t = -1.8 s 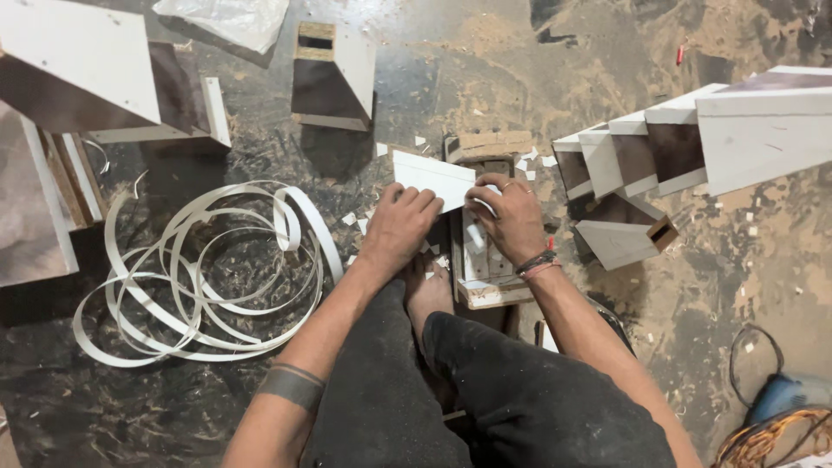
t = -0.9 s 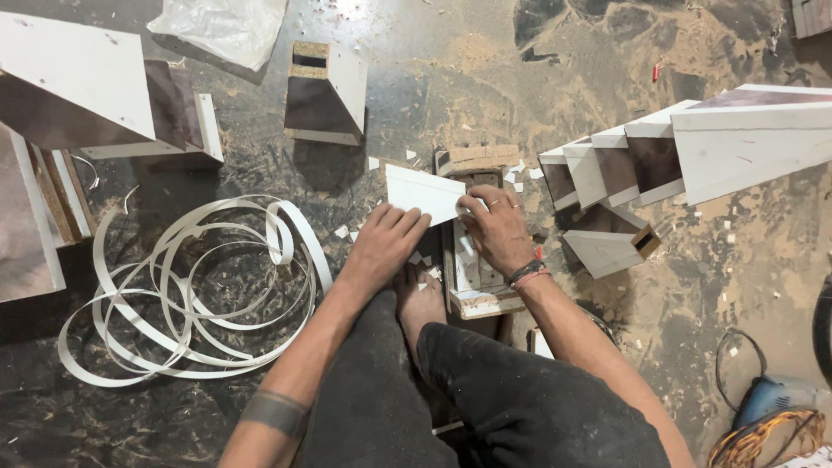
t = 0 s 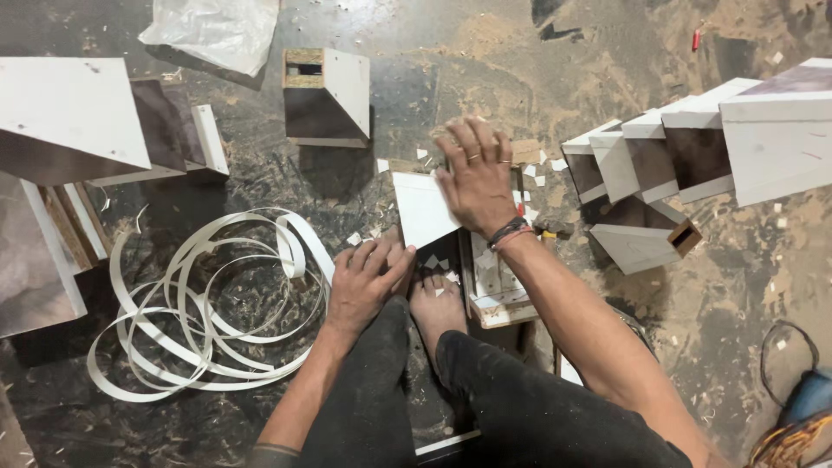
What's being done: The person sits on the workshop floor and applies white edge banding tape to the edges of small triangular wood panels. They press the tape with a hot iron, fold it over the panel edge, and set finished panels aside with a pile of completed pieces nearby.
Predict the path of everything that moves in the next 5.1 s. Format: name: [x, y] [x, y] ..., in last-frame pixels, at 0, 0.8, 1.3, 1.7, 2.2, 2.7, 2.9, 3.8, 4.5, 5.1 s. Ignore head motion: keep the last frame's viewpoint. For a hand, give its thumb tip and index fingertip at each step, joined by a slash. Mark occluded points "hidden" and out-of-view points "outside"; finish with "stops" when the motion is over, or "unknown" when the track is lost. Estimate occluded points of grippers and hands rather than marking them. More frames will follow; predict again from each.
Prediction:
tapered wooden box with white sides: [426, 211] [425, 207] [426, 205] [427, 204] [429, 209] [428, 213] [424, 212] [443, 267] [432, 291] [420, 293]
left hand: [398, 275]/[410, 247] [399, 281]/[427, 247] [459, 248]/[481, 211] [443, 249]/[474, 219] [410, 278]/[437, 243] [419, 256]/[394, 222] [416, 251]/[405, 227] [383, 242]/[408, 230] [378, 240]/[399, 232] [374, 240]/[397, 231]
right hand: [436, 172]/[437, 135] [442, 168]/[453, 137] [498, 204]/[496, 202] [487, 210]/[478, 207] [474, 213]/[484, 210] [486, 237]/[496, 232] [478, 221]/[481, 219] [473, 277]/[499, 221] [466, 312]/[474, 239] [448, 320]/[460, 246]

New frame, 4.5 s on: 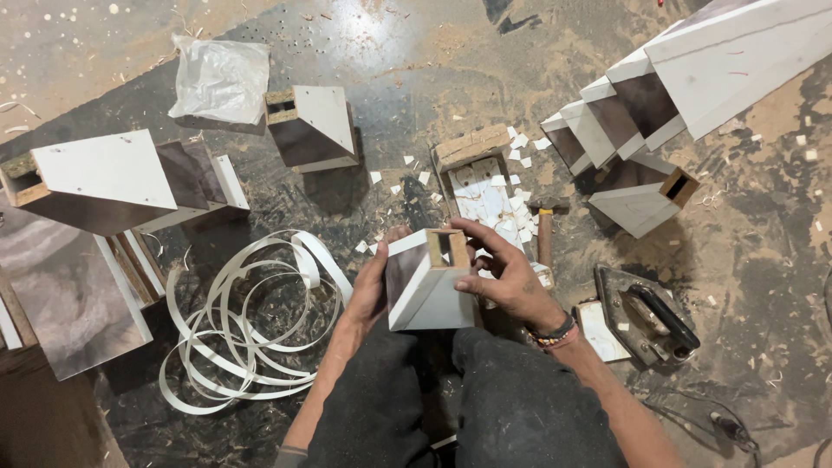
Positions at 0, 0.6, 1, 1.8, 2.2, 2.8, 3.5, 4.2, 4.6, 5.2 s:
tapered wooden box with white sides: [429, 279] [420, 283] [419, 273] [723, 197] [659, 195] [653, 181] stops
tapered wooden box with purple marbled face: [309, 125] [309, 125] [309, 125] [309, 125] [309, 125] [309, 125] [317, 138] [437, 228] [428, 232] [408, 233]
left hand: [379, 243]/[403, 234] [378, 244]/[401, 234] [374, 233]/[405, 235] [409, 258]/[420, 258] [409, 259]/[418, 258] [412, 270]/[408, 245] [429, 276]/[428, 278] [366, 305]/[371, 292] [316, 258]/[315, 255] [358, 269]/[352, 257]
right hand: [453, 289]/[453, 223] [439, 300]/[441, 231] [439, 315]/[444, 237] [719, 225]/[789, 211] [652, 202]/[741, 164] [530, 220]/[545, 206] [357, 154]/[364, 129] [472, 225]/[479, 218] [472, 223]/[484, 205] [438, 237]/[436, 232]

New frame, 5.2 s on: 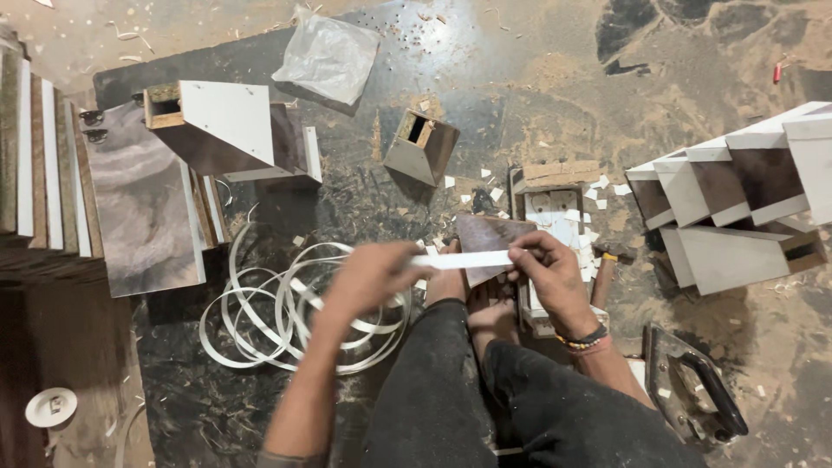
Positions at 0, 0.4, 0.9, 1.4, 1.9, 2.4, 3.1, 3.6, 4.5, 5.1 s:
tapered wooden box with purple marbled face: [489, 244] [489, 244] [489, 244] [497, 249] [512, 249] [510, 249] [505, 251] [504, 253] [477, 267] [477, 267]
coil of white edge banding tape: [302, 302] [225, 271] [307, 276] [312, 264] [321, 256] [316, 253] [313, 263] stops
clothes iron with black handle: [695, 385] [695, 385] [695, 385] [695, 385] [695, 385] [695, 385] [685, 365] [573, 270] [487, 234] [474, 235]
left hand: [426, 267]/[420, 254] [337, 262]/[319, 251] [437, 284]/[437, 262] [465, 231]/[477, 215] [496, 238]/[510, 218] [505, 233]/[512, 218] [507, 230]/[513, 219] [510, 229]/[513, 219] [455, 213]/[453, 209] [457, 208]/[451, 208]
right hand: [507, 257]/[505, 251] [504, 253]/[500, 244] [514, 258]/[510, 247] [537, 234]/[537, 220] [533, 234]/[537, 222] [579, 252]/[586, 234] [698, 350]/[709, 353] [581, 251]/[595, 244] [489, 209]/[513, 210] [478, 202]/[503, 201]

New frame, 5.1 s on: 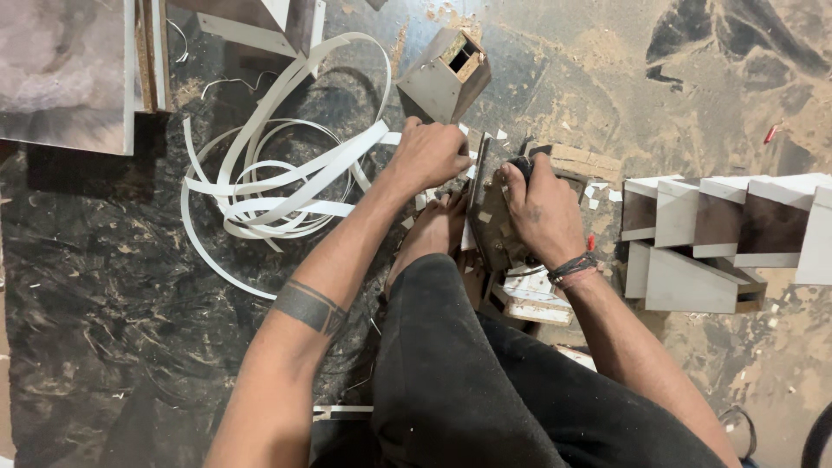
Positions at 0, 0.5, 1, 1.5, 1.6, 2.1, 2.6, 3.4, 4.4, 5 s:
tapered wooden box with purple marbled face: [467, 231] [467, 231] [467, 231] [462, 233] [460, 232] [454, 231] [449, 229] [511, 224] [499, 219] [481, 220]
coil of white edge banding tape: [279, 175] [287, 177] [284, 192] stops
clothes iron with black handle: [504, 202] [508, 202] [510, 203] [512, 207] [513, 207] [543, 210] [524, 215] [619, 313] [638, 373] [638, 373]
left hand: [466, 162]/[458, 160] [468, 167]/[457, 170] [430, 202]/[438, 185] [434, 226]/[439, 197] [434, 228]/[441, 195] [432, 227]/[431, 216] [422, 227]/[423, 220] [484, 191]/[496, 173] [477, 186]/[483, 175] [462, 177]/[458, 168]
right hand: [508, 165]/[528, 173] [507, 166]/[530, 177] [506, 166]/[527, 177] [499, 164]/[515, 176] [496, 164]/[515, 172] [486, 166]/[512, 163] [493, 181]/[496, 173] [611, 307]/[621, 296] [523, 210]/[529, 197] [471, 141]/[474, 150]

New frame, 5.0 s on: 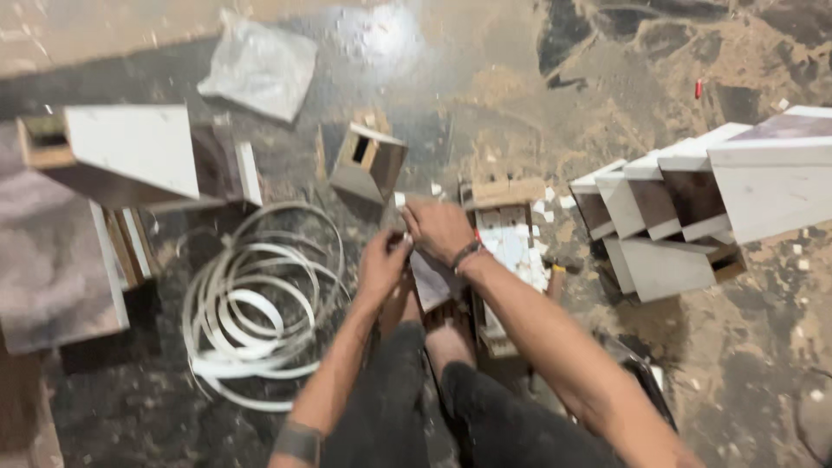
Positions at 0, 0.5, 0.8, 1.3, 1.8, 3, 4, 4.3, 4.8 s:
tapered wooden box with purple marbled face: [434, 276] [444, 269] [446, 275] [448, 267] [454, 266] [457, 264] [459, 265] [443, 267] [440, 268]
left hand: [411, 240]/[408, 232] [413, 240]/[409, 231] [405, 265]/[428, 236] [426, 282]/[421, 236] [435, 278]/[431, 234] [434, 273]/[432, 232] [441, 276]/[442, 235] [421, 283]/[421, 242] [388, 273]/[413, 239]
right hand: [404, 208]/[414, 212] [446, 214]/[450, 223] [443, 224]/[446, 219] [454, 235]/[452, 225] [476, 239]/[466, 230] [484, 232]/[484, 237] [507, 230]/[504, 224] [469, 234]/[471, 218] [468, 268]/[469, 230]

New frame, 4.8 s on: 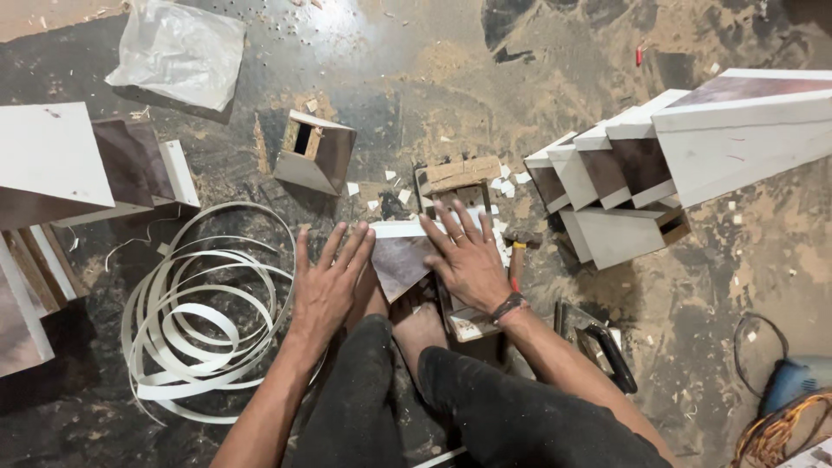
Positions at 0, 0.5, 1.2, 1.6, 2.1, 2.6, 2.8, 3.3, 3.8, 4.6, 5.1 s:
tapered wooden box with purple marbled face: [399, 257] [423, 250] [406, 250] [403, 253] [398, 248] [398, 248] [398, 248] [399, 252] [403, 226] stops
left hand: [345, 269]/[369, 231] [401, 261]/[421, 230] [274, 261]/[266, 228] [213, 226]/[219, 218] [393, 260]/[402, 233] [395, 302]/[394, 273] [395, 303]/[393, 275] [389, 304]/[387, 281] [383, 279]/[382, 259] [407, 266]/[416, 246] [412, 264]/[414, 249]
right hand: [428, 255]/[426, 215] [428, 230]/[429, 214] [434, 230]/[440, 218] [433, 233]/[440, 220] [429, 252]/[425, 240] [452, 247]/[456, 244] [451, 248]/[454, 241] [452, 254]/[450, 246] [449, 234]/[457, 223] [450, 239]/[457, 221] [531, 269]/[541, 250]

